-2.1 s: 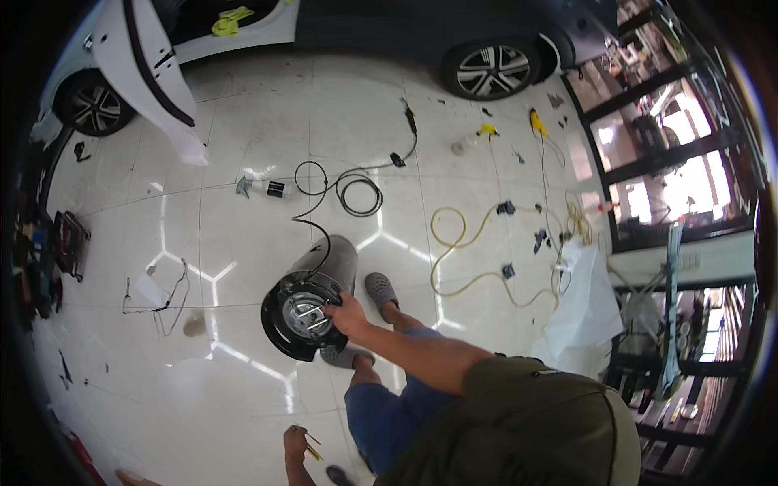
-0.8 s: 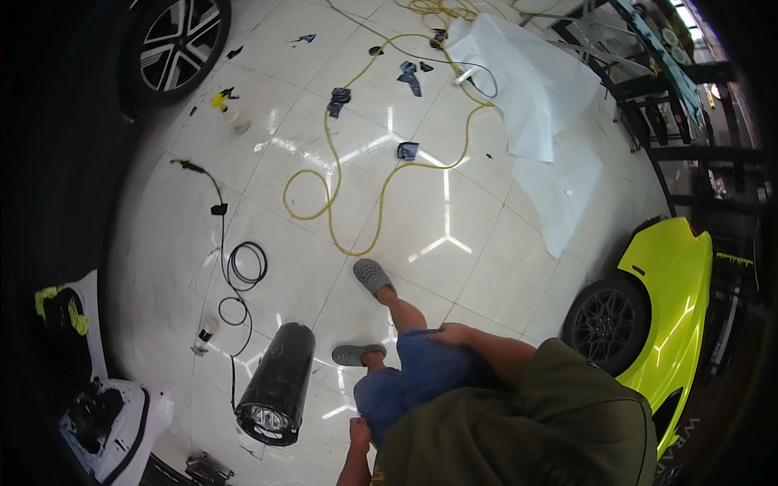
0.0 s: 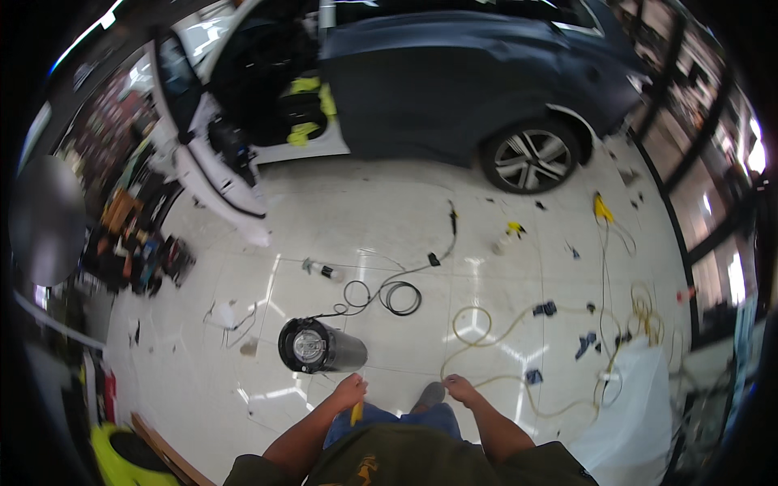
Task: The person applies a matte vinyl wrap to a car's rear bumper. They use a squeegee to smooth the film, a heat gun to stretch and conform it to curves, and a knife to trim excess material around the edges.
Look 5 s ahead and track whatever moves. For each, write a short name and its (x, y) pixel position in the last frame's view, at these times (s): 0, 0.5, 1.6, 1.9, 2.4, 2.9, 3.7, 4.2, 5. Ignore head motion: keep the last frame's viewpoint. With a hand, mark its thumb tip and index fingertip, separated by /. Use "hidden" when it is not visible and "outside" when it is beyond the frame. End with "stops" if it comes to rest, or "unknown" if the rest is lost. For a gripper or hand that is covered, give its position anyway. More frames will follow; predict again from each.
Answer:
yellow squeegee: (356, 413) (389, 386) (377, 367) (376, 373) (393, 368) (442, 362) (448, 287) (449, 278) (417, 134)
left hand: (364, 385)/(360, 386) (349, 383)/(354, 379) outside (375, 472)/(385, 471) (392, 474)/(396, 476) (380, 456)/(379, 449) (364, 375)/(365, 373) (365, 321)/(364, 320) (312, 162)/(311, 164)
right hand: (438, 383)/(441, 384) (366, 398)/(362, 392) (346, 367)/(346, 390) (345, 380)/(343, 392) (363, 376)/(358, 385) (426, 357)/(417, 351) (431, 260)/(429, 255) (430, 233)/(425, 233) (392, 104)/(394, 103)

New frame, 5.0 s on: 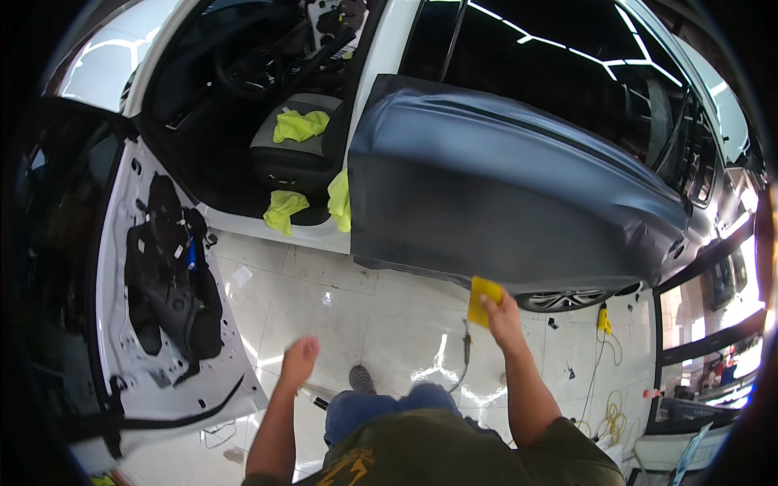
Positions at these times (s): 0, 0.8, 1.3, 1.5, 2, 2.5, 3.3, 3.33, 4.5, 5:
yellow squeegee: (484, 303) (492, 191) (501, 272) (251, 342) stops
snap-off utility knife: hidden hidden hidden hidden hidden hidden (287, 193) (288, 187) (327, 182) (354, 214)
yellow-green microfiber cloth: (284, 210) (284, 210) (284, 210) (284, 210) (282, 211) (263, 189) stops
thin pen-like tool: hidden hidden hidden (314, 231) hidden hidden (296, 192) (298, 187) hidden hidden
left hand: (320, 347)/(317, 345) (371, 128)/(368, 135) (355, 180)/(366, 182) (315, 230)/(317, 228) (274, 213)/(271, 209) (255, 198)/(250, 196) (295, 185)/(302, 186) (296, 179)/(303, 180) (292, 134)/(294, 131) (360, 192)/(365, 197)
right hand: (487, 300)/(487, 289) (460, 149)/(468, 122) (376, 157)/(385, 148) (245, 133)/(247, 127) (266, 180)/(267, 180) (315, 220)/(317, 219) (288, 202)/(288, 193) (288, 197)/(291, 187) (320, 190)/(320, 190) (350, 228)/(347, 229)

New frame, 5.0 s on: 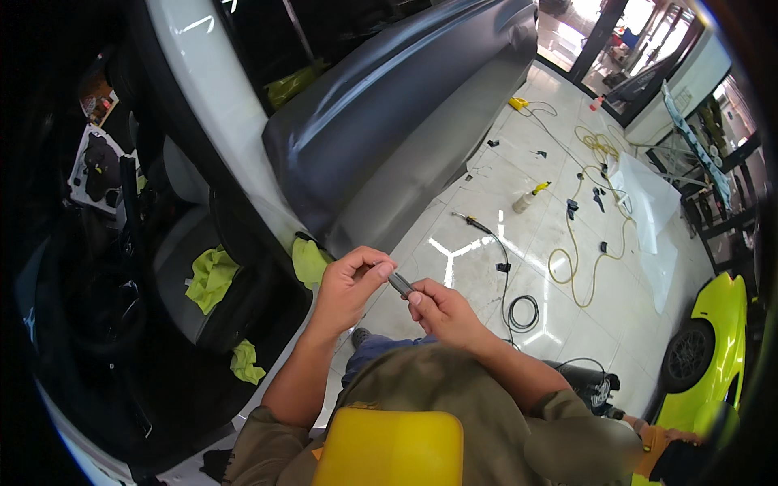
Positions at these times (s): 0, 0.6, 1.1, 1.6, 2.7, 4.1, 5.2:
snap-off utility knife: (400, 284) (431, 238) (406, 224) (568, 213) (588, 131) hidden (557, 69)
left hand: (385, 267)/(390, 263) (294, 189)/(275, 184) (302, 199)/(283, 183) (460, 191)/(456, 159) (518, 67)/(503, 47) (598, 142)/(593, 145) (524, 53)/(515, 43)
right hand: (413, 295)/(405, 299) (440, 257)/(431, 253) (411, 241)/(404, 234) (567, 226)/(561, 218) (595, 135)/(590, 134) (568, 101)/(558, 99) (565, 73)/(556, 71)

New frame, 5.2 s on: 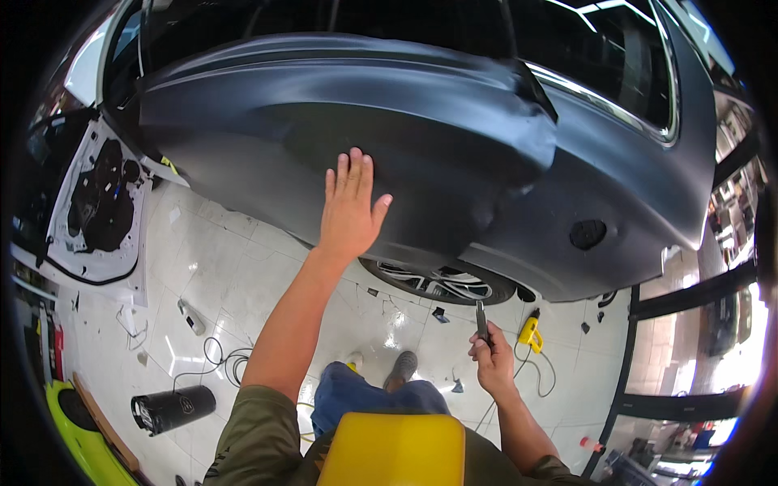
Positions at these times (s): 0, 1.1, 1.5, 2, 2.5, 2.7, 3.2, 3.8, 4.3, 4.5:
snap-off utility knife: (481, 324) (422, 181) (426, 165) (428, 162) (426, 177) (436, 178) (432, 184) (294, 132) (281, 121) (282, 123)
left hand: (381, 198)/(359, 159) (383, 205)/(377, 170) (393, 202)/(388, 169) (390, 200)/(384, 168) (380, 198)/(374, 168) (376, 195)/(371, 167) (331, 173)/(309, 144) (305, 165)/(285, 143) stops
right hand: (478, 344)/(478, 325) (421, 209)/(424, 179) (426, 193)/(428, 162) (430, 190)/(432, 162) (435, 198)/(430, 169) (443, 201)/(438, 171) (437, 204)/(433, 175) (316, 140)/(294, 125) (306, 120)/(283, 113) (303, 114)/(282, 110)

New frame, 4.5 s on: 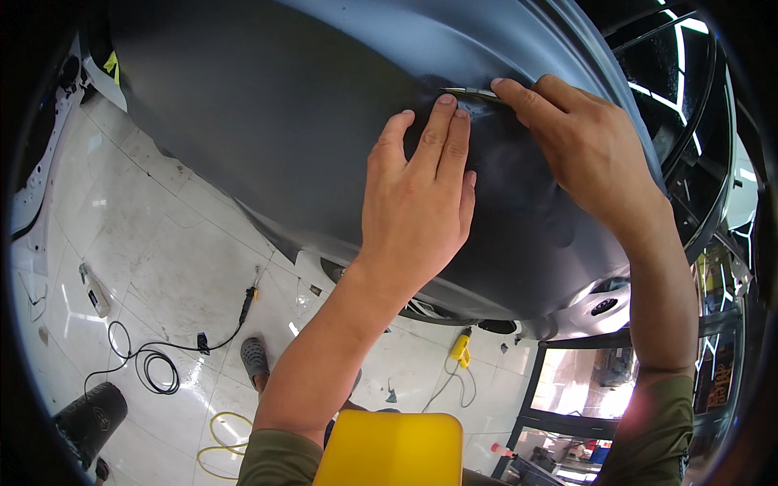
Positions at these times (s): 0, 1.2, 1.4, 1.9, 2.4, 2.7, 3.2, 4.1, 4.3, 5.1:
snap-off utility knife: (479, 94) (473, 94) (473, 97) (470, 97) (564, 147) (569, 205) (550, 168) (470, 111) (491, 103) (467, 110)
left hand: (463, 174)/(460, 118) (462, 174)/(459, 120) (461, 175)/(459, 123) (458, 175)/(456, 123) (426, 107)/(363, 39) (431, 101)/(345, 27) (418, 101)/(344, 29) (430, 98)/(347, 35) (428, 93)/(349, 34) (436, 106)/(348, 34)
right hand: (541, 121)/(510, 83) (534, 110)/(503, 78) (533, 114)/(502, 80) (544, 123)/(499, 82) (590, 180)/(581, 147) (582, 230)/(581, 200) (572, 202)/(566, 168) (517, 161)/(500, 113) (533, 157)/(516, 107) (519, 161)/(497, 111)

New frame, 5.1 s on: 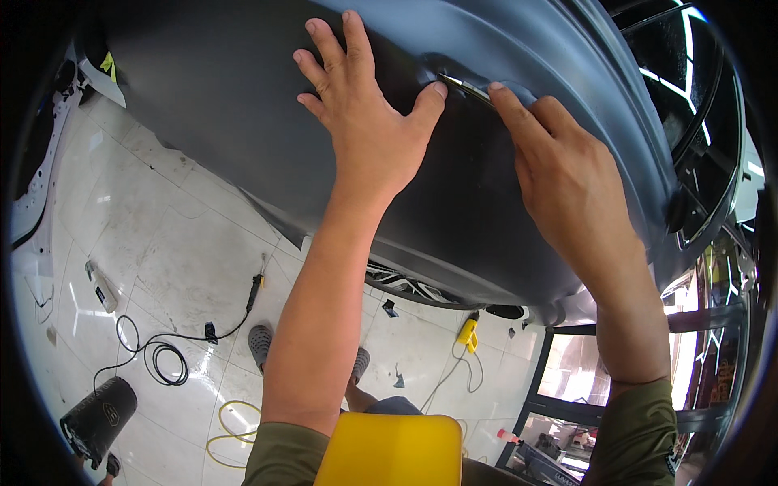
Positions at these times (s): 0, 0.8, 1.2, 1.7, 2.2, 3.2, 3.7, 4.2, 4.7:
snap-off utility knife: (474, 92) (492, 97) (496, 101) (504, 117) (507, 153) (496, 117) (513, 114) (509, 120) (484, 102)
right hand: (529, 145)/(505, 94) (553, 149)/(524, 94) (555, 150)/(529, 98) (546, 160)/(529, 116) (508, 191)/(508, 165) (530, 152)/(524, 125) (540, 154)/(537, 121) (537, 158)/(532, 122) (534, 154)/(514, 104)

